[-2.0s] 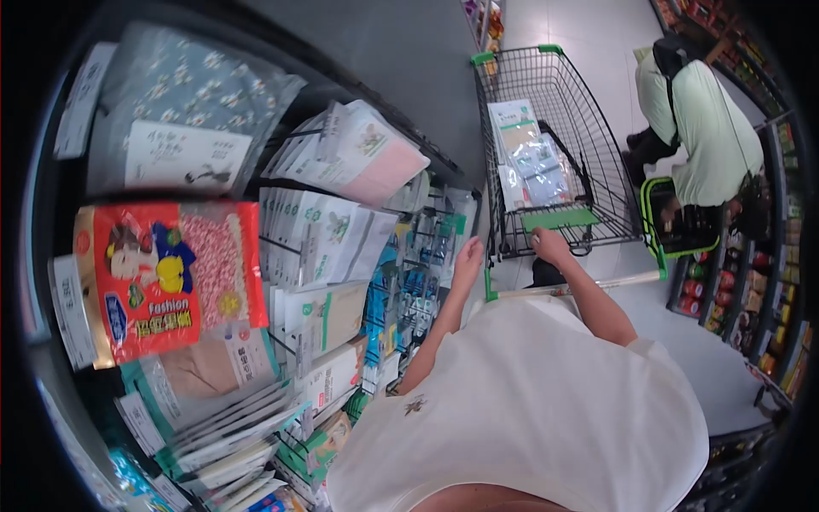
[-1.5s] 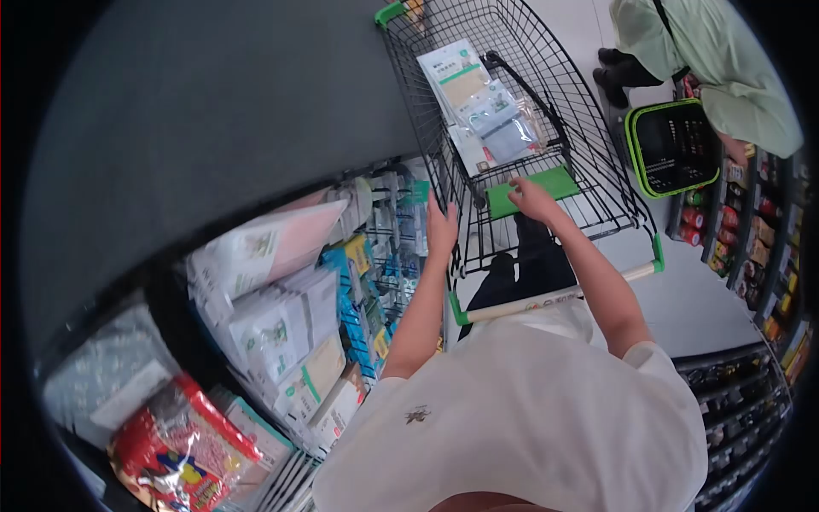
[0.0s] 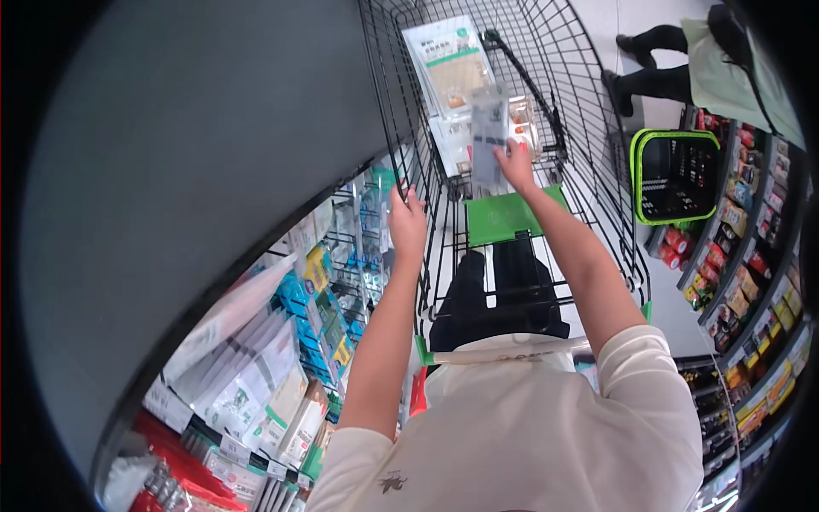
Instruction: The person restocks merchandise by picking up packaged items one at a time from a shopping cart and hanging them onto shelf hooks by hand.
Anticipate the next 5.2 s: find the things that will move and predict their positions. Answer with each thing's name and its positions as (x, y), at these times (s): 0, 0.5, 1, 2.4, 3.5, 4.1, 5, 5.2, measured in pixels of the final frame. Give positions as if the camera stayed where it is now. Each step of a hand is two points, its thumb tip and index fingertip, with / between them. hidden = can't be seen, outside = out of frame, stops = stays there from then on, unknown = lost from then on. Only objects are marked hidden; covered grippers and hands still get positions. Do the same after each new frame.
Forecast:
white mesh laundry bag packet with gray stripe: (489, 136) (481, 244) (360, 399) (274, 411) (255, 393) (258, 377) stops
left hand: (411, 192)/(405, 184) (409, 262)/(384, 238) (334, 413)/(337, 394) (254, 432)/(251, 416) (262, 411)/(267, 403) (319, 384)/(325, 369) (427, 305)/(402, 284) (421, 295)/(408, 275)
right hand: (495, 148)/(504, 147) (503, 279)/(503, 260) (392, 433)/(382, 418) (300, 442)/(268, 444) (272, 419)/(242, 426) (419, 294)/(405, 276) (529, 274)/(535, 255) (524, 247)/(529, 230)

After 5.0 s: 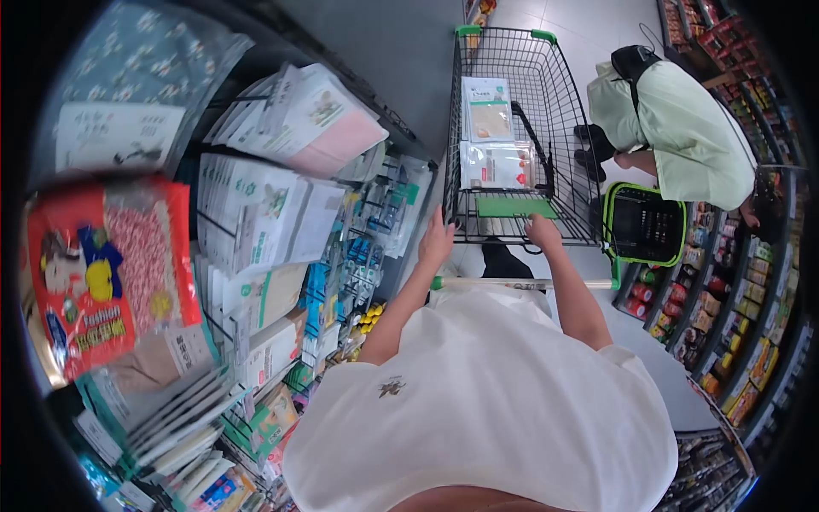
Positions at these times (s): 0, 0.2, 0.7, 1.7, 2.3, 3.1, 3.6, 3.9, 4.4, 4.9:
beige steamer cloth packet with green stripe: (489, 110) (489, 110) (489, 110) (484, 110) (485, 108) (506, 162) (520, 146) (507, 162) (400, 278) (299, 336)
beige steamer cloth packet with green stripe: hidden hidden (483, 111) hidden hidden (501, 165) (497, 157) stops
left hand: (452, 224)/(436, 205) (446, 222)/(438, 207) (445, 220)/(440, 205) (443, 226)/(440, 209) (444, 227)/(440, 211) (443, 230)/(439, 214) (445, 229)/(439, 214) (445, 226)/(438, 214) (353, 269)/(374, 252) (274, 350)/(280, 330)
right hand: (527, 227)/(532, 217) (523, 214)/(527, 205) (517, 176)/(526, 173) (492, 129)/(508, 135) (492, 128)/(498, 131) (520, 181)/(527, 184) (524, 164)/(525, 170) (524, 177)/(519, 178) (459, 273)/(453, 265) (313, 309)/(297, 283)

